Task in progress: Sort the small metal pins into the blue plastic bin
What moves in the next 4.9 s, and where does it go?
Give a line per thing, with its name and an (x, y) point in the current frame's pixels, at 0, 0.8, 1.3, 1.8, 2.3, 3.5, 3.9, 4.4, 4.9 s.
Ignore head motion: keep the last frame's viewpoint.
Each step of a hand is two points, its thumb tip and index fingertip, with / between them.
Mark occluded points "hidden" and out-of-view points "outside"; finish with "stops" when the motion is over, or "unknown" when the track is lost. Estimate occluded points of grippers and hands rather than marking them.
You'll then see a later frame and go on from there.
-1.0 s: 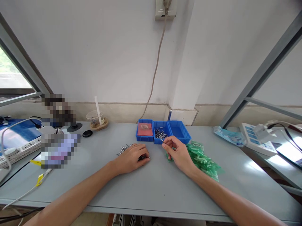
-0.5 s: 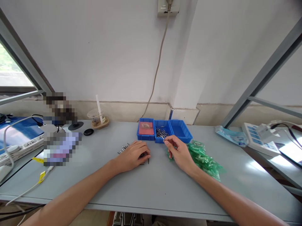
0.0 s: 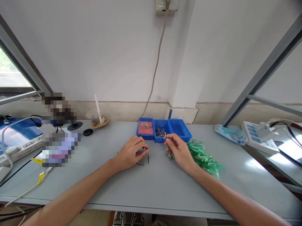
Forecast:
small metal pin: (165, 136) (165, 138) (163, 143) (161, 142) (161, 141) (160, 141) (159, 144) (163, 139) (162, 141)
left hand: (147, 150)/(147, 150) (144, 142)/(144, 143) (145, 143)/(144, 145) (146, 144)/(144, 147) (145, 145)/(145, 147) (141, 142)/(141, 145) (140, 140)/(140, 144) (140, 140)/(138, 146) (140, 140)/(135, 147)
right hand: (167, 139)/(165, 140) (167, 138)/(165, 139) (163, 143)/(165, 143) (163, 142)/(162, 145) (163, 141)/(162, 145) (163, 144)/(163, 145) (162, 145)/(163, 147) (165, 139)/(164, 143) (163, 141)/(166, 144)

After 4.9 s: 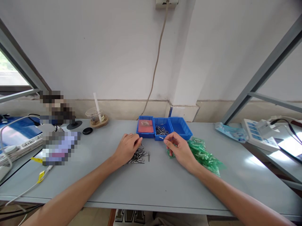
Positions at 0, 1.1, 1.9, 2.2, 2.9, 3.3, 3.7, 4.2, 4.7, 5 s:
small metal pin: (149, 158) (149, 158) (155, 154) stops
small bunch of metal pins: (142, 146) (146, 145) (134, 137) (132, 134) (133, 142) (132, 141) (131, 140) (131, 143) stops
left hand: (141, 139)/(136, 145) (145, 141)/(142, 146) (135, 133)/(131, 139) (132, 131)/(130, 136) (135, 142)/(133, 144) (135, 140)/(133, 141) (134, 137)/(132, 139) (133, 141)/(131, 143) stops
right hand: (164, 139)/(167, 142) (157, 158)/(151, 158) (158, 156)/(157, 156) (160, 153)/(159, 157) (162, 151)/(158, 153) (161, 152)/(158, 156) stops

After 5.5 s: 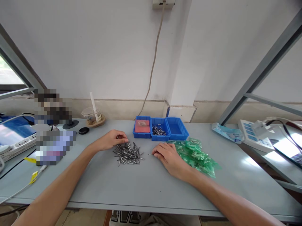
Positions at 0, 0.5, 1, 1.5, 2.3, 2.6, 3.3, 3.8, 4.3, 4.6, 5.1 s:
small metal pin: (151, 154) (151, 154) (151, 155) (151, 155) (151, 155) (151, 155) (151, 154) (152, 154) (152, 152) (155, 147) (157, 142)
small bunch of metal pins: (127, 143) (127, 145) (127, 142) (127, 139) (134, 145) (135, 145) (134, 141) stops
left hand: (129, 141)/(126, 143) (128, 144)/(127, 145) (126, 141)/(125, 142) (126, 137)/(125, 139) (135, 142)/(136, 145) (135, 142)/(134, 145) (132, 140)/(133, 143) stops
right hand: (157, 151)/(153, 156) (157, 152)/(154, 156) (157, 152)/(153, 157) (157, 152)/(154, 157) (156, 152)/(153, 157) (156, 152)/(153, 157) (156, 152)/(154, 157) (157, 151)/(153, 156) (158, 150)/(154, 155) (160, 146)/(157, 151) (161, 143)/(159, 147)

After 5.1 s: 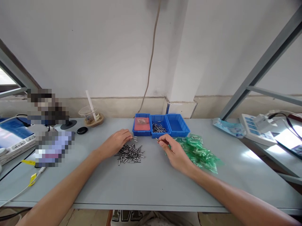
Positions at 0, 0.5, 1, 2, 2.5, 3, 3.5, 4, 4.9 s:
small bunch of metal pins: (134, 139) (135, 139) (134, 139) (132, 139) (130, 137) (132, 140) (135, 142) (144, 144) (135, 142)
left hand: (132, 136)/(131, 141) (133, 136)/(129, 142) (133, 137)/(129, 143) (132, 136)/(130, 138) (130, 135)/(128, 137) (132, 137)/(130, 139) (134, 139)/(132, 141) (140, 144)/(138, 146) (135, 139)/(131, 142)

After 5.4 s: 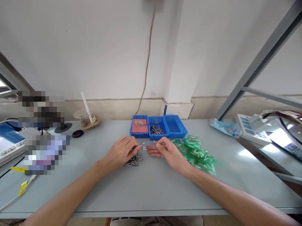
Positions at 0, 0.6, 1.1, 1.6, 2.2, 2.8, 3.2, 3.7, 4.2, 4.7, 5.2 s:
small metal pin: (155, 143) (153, 145) (152, 145) (151, 145) (152, 144) (151, 144) (151, 145) (157, 140) (158, 136) (157, 140) (157, 138)
small bunch of metal pins: (143, 146) (144, 147) (145, 146) (144, 146) (144, 145) (143, 144) (140, 142) (135, 141) stops
left hand: (138, 147)/(136, 150) (141, 147)/(138, 151) (141, 146)/(138, 151) (141, 146)/(138, 151) (141, 144)/(137, 150) (141, 144)/(137, 150) (138, 141)/(135, 147) (132, 138)/(127, 146) (130, 137)/(129, 143) (133, 138)/(130, 142) (130, 136)/(127, 143)

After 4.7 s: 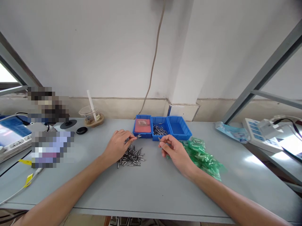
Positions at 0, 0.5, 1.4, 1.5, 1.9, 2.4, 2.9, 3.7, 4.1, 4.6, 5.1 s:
small metal pin: (160, 141) (160, 139) (160, 141) (159, 141) (163, 137) (164, 134) hidden hidden hidden hidden hidden
small bunch of metal pins: (138, 136) (137, 138) (137, 138) (137, 138) (138, 138) (141, 142) (144, 148) (144, 153) (146, 154) (147, 156) (147, 158)
left hand: (136, 137)/(133, 142) (133, 136)/(129, 142) (133, 136)/(132, 141) (133, 136)/(132, 141) (135, 137)/(133, 142) (137, 139)/(134, 145) (140, 144)/(139, 148) (145, 149)/(145, 152) (145, 152)/(145, 154) (147, 155)/(144, 157) (147, 158)/(143, 160)
right hand: (160, 141)/(162, 144) (161, 140)/(162, 144) (160, 142)/(163, 144) (160, 144)/(163, 145) (165, 136)/(167, 147) (165, 132)/(166, 139) (157, 144)/(154, 144) (151, 153)/(154, 162) (152, 153)/(156, 166) (156, 157)/(159, 166) (155, 157)/(156, 167)

